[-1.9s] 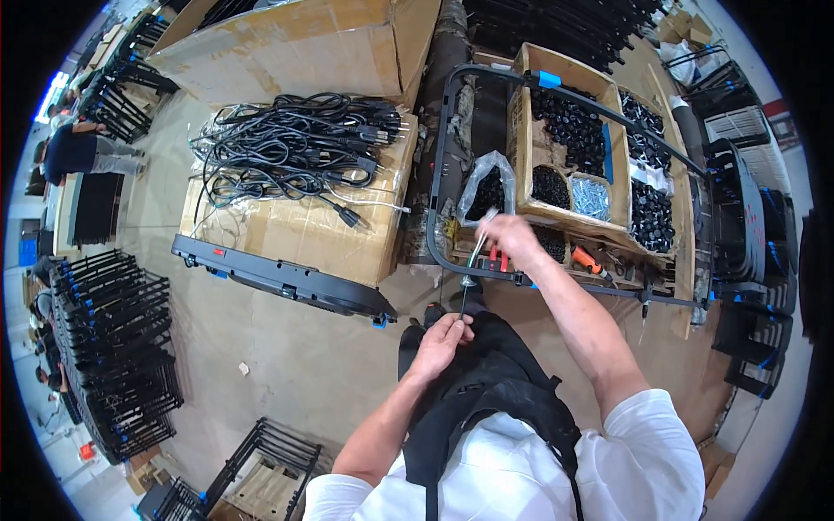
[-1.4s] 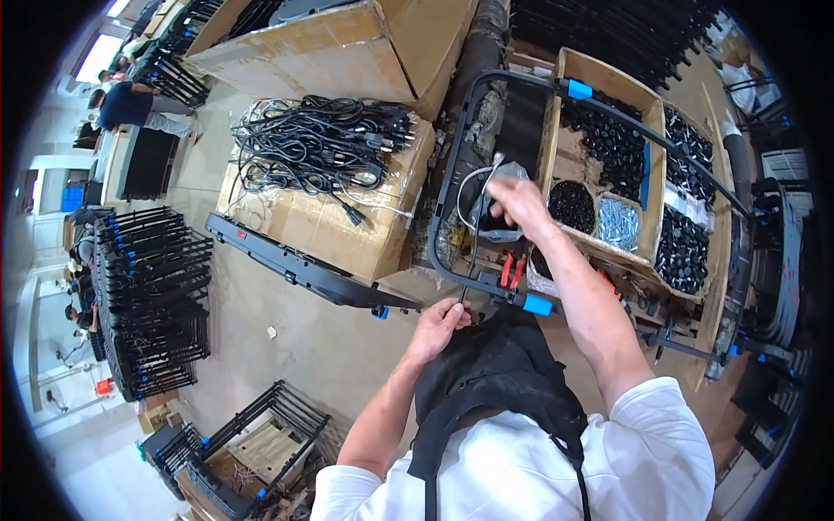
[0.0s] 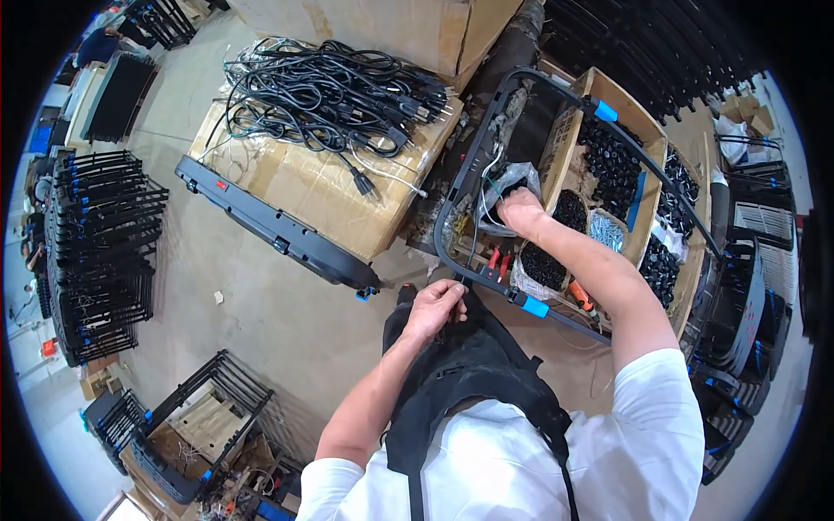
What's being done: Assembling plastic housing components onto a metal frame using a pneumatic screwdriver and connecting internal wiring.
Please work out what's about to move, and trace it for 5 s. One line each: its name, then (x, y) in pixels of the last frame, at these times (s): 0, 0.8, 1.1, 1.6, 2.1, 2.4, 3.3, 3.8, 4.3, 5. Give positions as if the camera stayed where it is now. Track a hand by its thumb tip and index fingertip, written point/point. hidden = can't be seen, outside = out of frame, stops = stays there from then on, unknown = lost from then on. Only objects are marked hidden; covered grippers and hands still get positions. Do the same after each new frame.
black power cord with exposed wires: (464, 279) (463, 284) (461, 276) (460, 278) (459, 294) (455, 297) (441, 293) (437, 294) (434, 294) (452, 284)
small black strain relief clip: hidden (515, 209) (489, 241) (438, 302) (459, 296) (453, 294) (453, 288) stops
left hand: (461, 286)/(465, 292) (457, 288)/(465, 289) (457, 287)/(464, 285) (451, 290)/(457, 280) (454, 283)/(452, 286) (454, 282)/(457, 290) (450, 291)/(454, 288) (450, 287)/(452, 285) (449, 288)/(450, 289) (443, 291)/(445, 293)
right hand: (506, 215)/(509, 213) (525, 212)/(519, 212) (470, 295)/(465, 291) (444, 313)/(447, 305) (467, 291)/(461, 291) (462, 285)/(455, 285) (453, 284)/(455, 278) (462, 291)/(455, 284) (460, 292)/(449, 287) (470, 294)/(498, 263)

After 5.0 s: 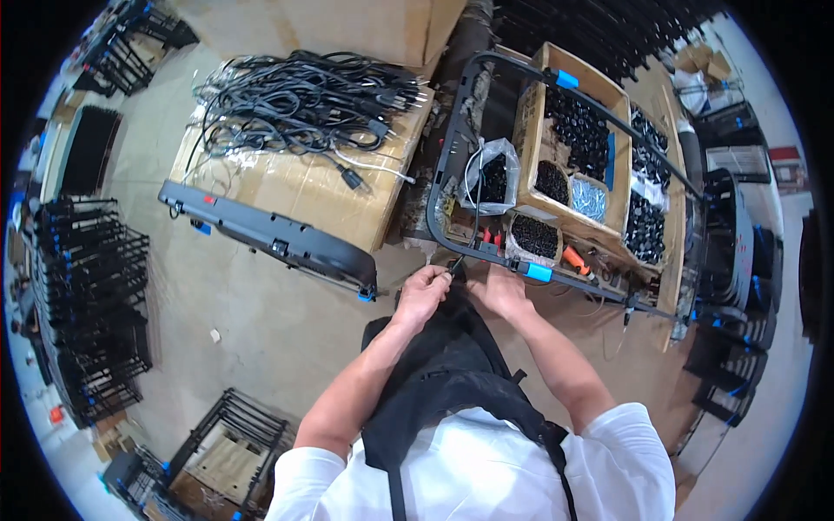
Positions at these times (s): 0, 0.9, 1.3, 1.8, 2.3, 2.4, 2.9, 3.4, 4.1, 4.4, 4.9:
black power cord with exposed wires: (456, 264) (457, 265) (453, 259) (467, 282) (443, 274) (442, 273) (456, 284) stops
small black strain relief clip: (451, 270) (453, 270) (454, 268) (467, 262) hidden hidden hidden hidden hidden hidden hidden
red-handled pliers: (491, 238) (474, 303) (478, 302) (474, 307) (466, 289) (465, 291) (474, 300) (493, 257) (498, 248) stops
left hand: (446, 276)/(448, 278) (452, 272)/(456, 276) (446, 268)/(452, 268) (463, 221)/(448, 217) (480, 215)/(461, 210) (479, 213)/(460, 208) (482, 211)/(464, 210) (499, 191)/(487, 182) outside outside (577, 21)/outside
right hand: (473, 277)/(494, 241) (476, 329)/(488, 290) (469, 331)/(484, 284) (459, 322)/(476, 280) (437, 306)/(462, 268) (435, 305)/(464, 269) (463, 320)/(469, 302) (495, 255)/(486, 245) (534, 314)/(533, 309) (544, 308)/(541, 301) (549, 317)/(550, 309)

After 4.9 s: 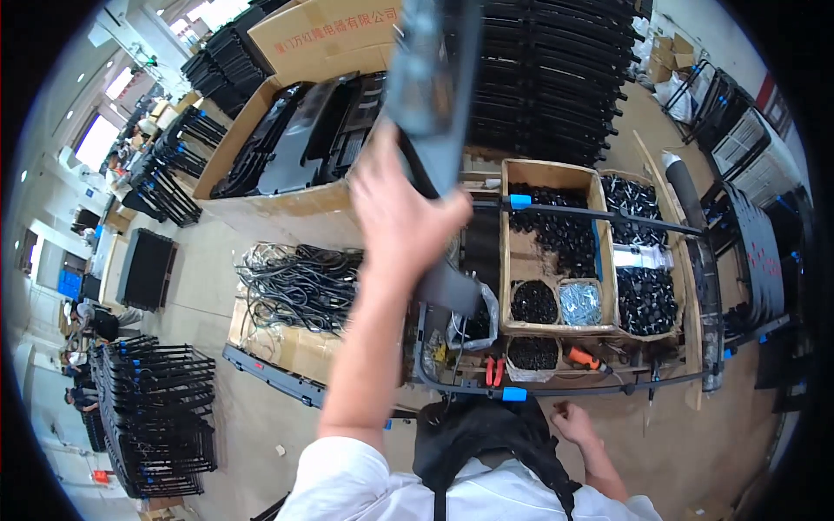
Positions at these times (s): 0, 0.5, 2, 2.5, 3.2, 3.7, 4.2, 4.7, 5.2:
black vented plastic housing cover: (430, 143) (447, 285) stops
orange pneumatic screwdriver: (585, 358) (585, 358) (607, 393) (616, 404) (667, 416) (675, 406) (676, 388) (676, 350) (615, 329)
handful of black screws: hidden hidden hidden hidden (516, 361) (523, 358) (530, 354) (538, 349) (522, 344)
left hand: (453, 190)/(386, 125) (462, 328)/(424, 297) (510, 368)/(507, 342) (514, 370)/(514, 346) (528, 351)/(526, 353) (532, 347)/(535, 355) (531, 350)/(530, 353) (543, 333)/(546, 341) (519, 319)/(532, 318)
right hand: (557, 420)/(561, 411) (564, 430)/(568, 421) (592, 400)/(586, 400) (603, 407)/(597, 409) (635, 434)/(668, 410) (641, 418)/(669, 394) (642, 399)/(665, 370) (644, 366)/(661, 334) (593, 343)/(604, 306)

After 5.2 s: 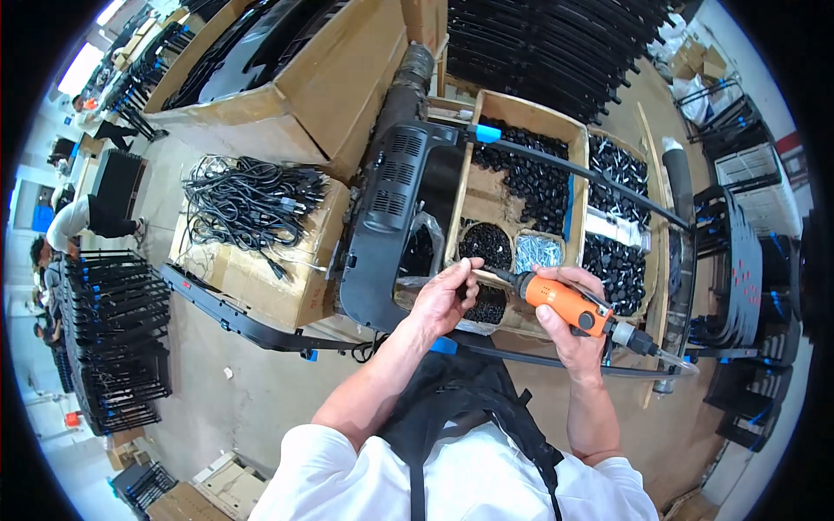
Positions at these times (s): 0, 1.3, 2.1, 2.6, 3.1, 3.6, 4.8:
black vented plastic housing cover: (383, 221) (383, 221) (383, 221) (383, 221) (395, 214) (391, 217) (396, 234)
orange pneumatic screwdriver: (568, 305) (412, 190) (394, 183) (398, 181) (413, 183) (416, 179) (428, 184)
handful of black screws: (463, 290) (392, 236) (407, 242) hidden hidden hidden hidden
left hand: (464, 262)/(479, 263) (380, 213)/(396, 212) (396, 220)/(412, 219) (369, 242)/(385, 247) (375, 242)/(362, 228) (367, 236)/(361, 227) (366, 324)/(367, 339)
right hand: (539, 311)/(562, 272) (393, 207)/(403, 169) (375, 198)/(384, 163) (382, 196)/(392, 158) (396, 198)/(407, 159) (399, 195)/(408, 158) (413, 199)/(421, 160)

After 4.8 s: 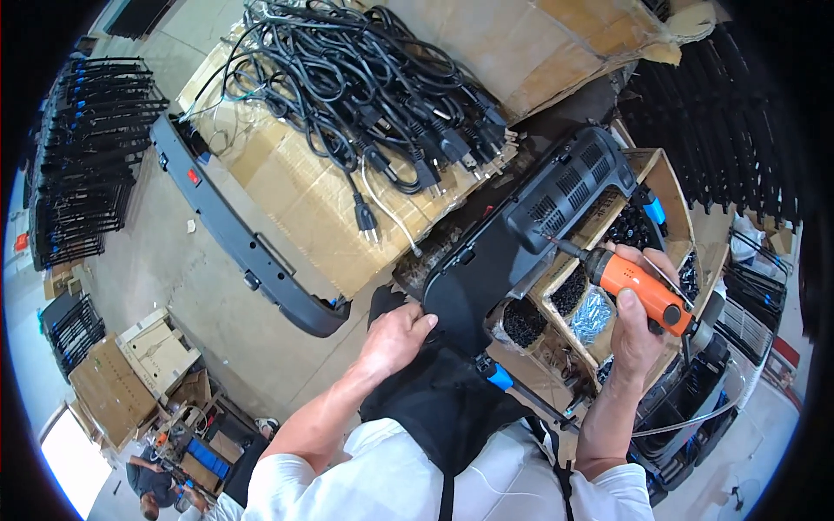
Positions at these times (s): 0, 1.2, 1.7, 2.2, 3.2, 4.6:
orange pneumatic screwdriver: (644, 293) (600, 242) (595, 239) (585, 242) (600, 238) (586, 280)
left hand: (433, 317)/(418, 327) (446, 335)/(430, 343) (445, 336)/(427, 344) (445, 330)/(429, 339) (449, 341)/(436, 345) (441, 344)/(454, 356)
right hand: (624, 294)/(647, 249) (569, 241)/(593, 200) (565, 243)/(589, 198) (553, 243)/(571, 201) (573, 242)/(600, 199) (545, 273)/(569, 230)

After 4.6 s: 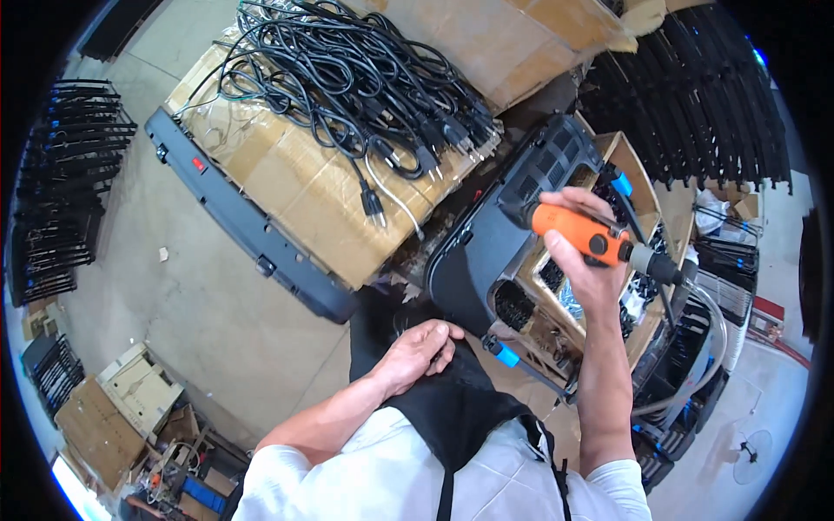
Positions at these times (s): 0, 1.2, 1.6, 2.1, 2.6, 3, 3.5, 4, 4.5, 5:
orange pneumatic screwdriver: (580, 234) (539, 421) (538, 397) (520, 378) (524, 392) (507, 366) (496, 361) (540, 357) (545, 337) (539, 312)
handful of black screws: hidden (462, 375) (467, 363) (445, 372) (449, 347) (444, 343) (431, 356) (436, 321) (449, 309) (448, 298)
left hand: (447, 328)/(460, 340) (470, 347)/(481, 357) (473, 337)/(485, 350) (464, 353)/(472, 356) (456, 319)/(464, 328) (445, 314)/(459, 326) (446, 330)/(452, 337) (439, 284)/(448, 304) (459, 273)/(467, 286) (454, 257)/(465, 271)
right hand: (544, 234)/(558, 194) (518, 419)/(542, 396) (515, 394)/(541, 370) (497, 376)/(509, 356) (498, 390)/(519, 362) (482, 364)/(497, 337) (471, 357)/(481, 334) (509, 356)/(536, 317) (516, 338)/(541, 297) (505, 316)/(527, 271)

